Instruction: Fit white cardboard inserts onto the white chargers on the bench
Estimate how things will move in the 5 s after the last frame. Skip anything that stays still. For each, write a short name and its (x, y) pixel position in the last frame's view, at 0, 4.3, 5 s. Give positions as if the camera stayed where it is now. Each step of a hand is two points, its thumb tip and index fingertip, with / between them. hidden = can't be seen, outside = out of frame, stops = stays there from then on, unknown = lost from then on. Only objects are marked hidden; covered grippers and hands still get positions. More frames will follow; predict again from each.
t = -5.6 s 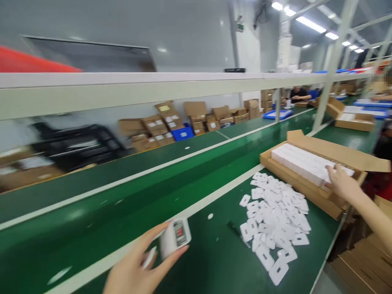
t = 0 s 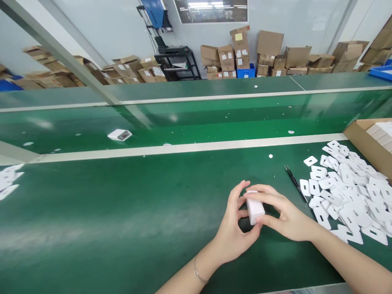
white USB charger: (120, 135) (214, 122) hidden
white slotted insert: hidden (355, 171) (291, 203)
left hand: (259, 221)/(246, 184) (207, 123)/(213, 122) (245, 225)/(245, 200)
right hand: (258, 219)/(241, 200) (351, 176)/(342, 167) (301, 215)/(286, 191)

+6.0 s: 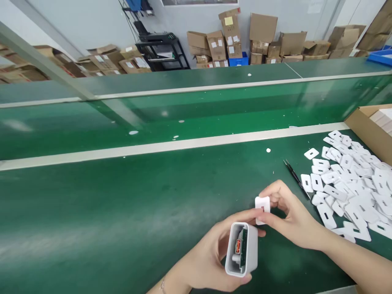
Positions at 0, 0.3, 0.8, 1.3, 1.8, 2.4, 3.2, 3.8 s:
white USB charger: (241, 249) (248, 258) (246, 251) (237, 218) (245, 224) (242, 224) (241, 218) (248, 202)
white slotted insert: (263, 210) (267, 213) (268, 205) (264, 190) (254, 220) (250, 219) (248, 225) (252, 214)
left hand: (249, 286)/(261, 217) (253, 293)/(275, 228) (252, 281)/(270, 228) (249, 233)/(246, 201) (248, 246)/(255, 207) (240, 238)/(256, 203) (241, 231)/(240, 192) (248, 220)/(243, 191)
right hand: (258, 213)/(260, 203) (266, 196)/(264, 202) (267, 193)/(261, 196) (269, 189)/(262, 177) (261, 225)/(253, 211) (259, 223)/(249, 211) (254, 214)/(240, 207) (260, 209)/(246, 199)

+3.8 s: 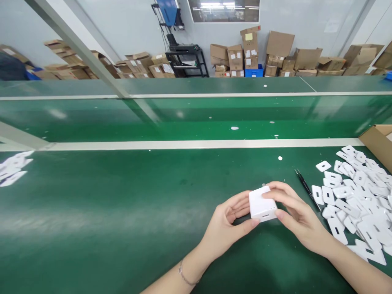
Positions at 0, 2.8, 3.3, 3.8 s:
right hand: (273, 212)/(261, 201) (382, 132)/(389, 124) (352, 159)/(351, 156) (357, 156)/(359, 153)

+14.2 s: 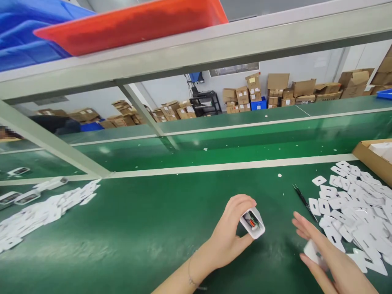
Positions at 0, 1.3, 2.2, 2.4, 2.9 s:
white USB charger: (252, 223) (260, 211) (264, 205) stops
white slotted insert: (314, 254) (263, 216) stops
left hand: (256, 227)/(257, 206) (258, 215)/(262, 207) (261, 218)/(259, 199) (261, 217)/(260, 199) (261, 214)/(260, 201)
right hand: (299, 252)/(290, 215) (267, 212)/(258, 200) (270, 212)/(258, 200) (271, 213)/(258, 199) (269, 208)/(260, 210)

